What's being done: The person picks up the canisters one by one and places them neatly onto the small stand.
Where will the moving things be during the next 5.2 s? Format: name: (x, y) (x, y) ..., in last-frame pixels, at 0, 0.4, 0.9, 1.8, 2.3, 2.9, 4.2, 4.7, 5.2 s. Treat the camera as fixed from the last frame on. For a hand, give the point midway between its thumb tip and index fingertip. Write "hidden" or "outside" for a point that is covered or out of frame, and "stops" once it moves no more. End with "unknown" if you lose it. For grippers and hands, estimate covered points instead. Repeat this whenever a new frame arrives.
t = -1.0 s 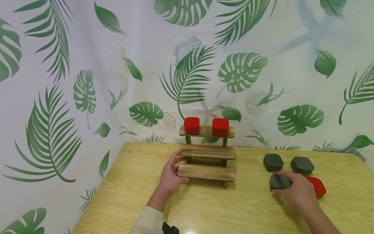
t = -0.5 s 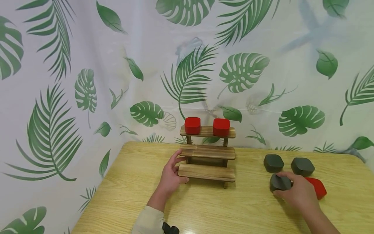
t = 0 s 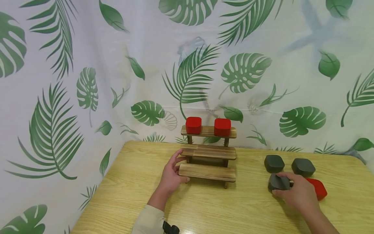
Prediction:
dark gray square canister: (279, 183) (276, 179) (272, 172) (258, 161) (252, 159) (244, 157) (224, 152) (217, 150) (213, 149)
right hand: (274, 177) (271, 173) (267, 168) (255, 157) (249, 154) (243, 153) (224, 149) (218, 147) (214, 147)

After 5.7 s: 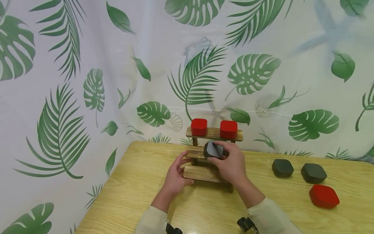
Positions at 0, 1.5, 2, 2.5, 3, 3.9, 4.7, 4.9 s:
dark gray square canister: (213, 150) (201, 147) (200, 147) stops
right hand: (215, 147) (203, 145) (201, 145) (200, 145) (201, 146) (214, 150) (237, 147) (239, 149)

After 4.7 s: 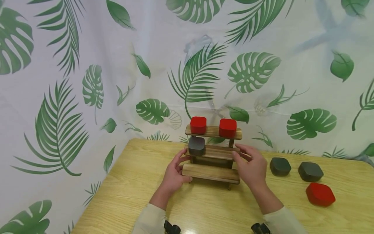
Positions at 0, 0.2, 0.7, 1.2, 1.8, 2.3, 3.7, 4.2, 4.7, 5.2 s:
dark gray square canister: (280, 166) (280, 166) (280, 166) (280, 166) (280, 166) (280, 166) (278, 165) (277, 164) (273, 161) (267, 156)
right hand: (236, 146) (238, 147) (246, 149) (256, 150) (267, 152) (271, 154) (271, 159) (270, 157) (267, 154) (263, 151)

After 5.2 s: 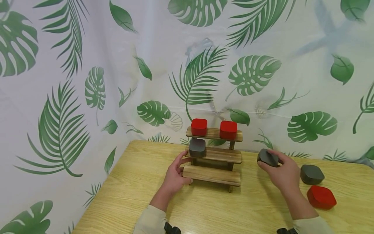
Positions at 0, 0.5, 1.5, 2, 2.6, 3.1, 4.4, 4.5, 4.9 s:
dark gray square canister: (268, 159) (262, 156) (250, 154) (245, 153) (239, 152) (233, 152) (229, 151) stops
right hand: (263, 153) (258, 150) (247, 150) (242, 149) (236, 149) (231, 149) (227, 148) (227, 148) (232, 151)

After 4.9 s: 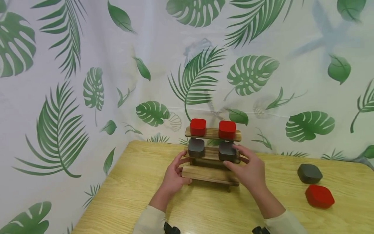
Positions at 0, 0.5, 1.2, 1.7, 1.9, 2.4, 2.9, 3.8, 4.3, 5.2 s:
red square canister: (320, 196) (320, 196) (320, 196) (320, 196) (320, 196) (320, 196) (320, 196) (316, 196) (313, 195) (291, 190)
right hand: (231, 151) (241, 153) (260, 158) (275, 162) (280, 164) (292, 170) (305, 177) (306, 187) (304, 185) (289, 179)

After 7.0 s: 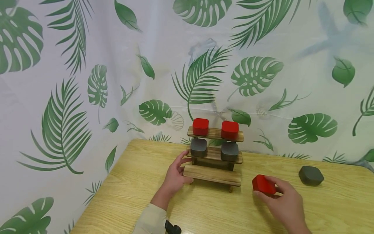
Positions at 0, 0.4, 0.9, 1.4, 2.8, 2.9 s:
red square canister: (264, 186) (250, 183) (243, 181) (238, 180) (223, 176) (222, 175)
right hand: (259, 178) (248, 176) (241, 173) (237, 172) (222, 170) (221, 170)

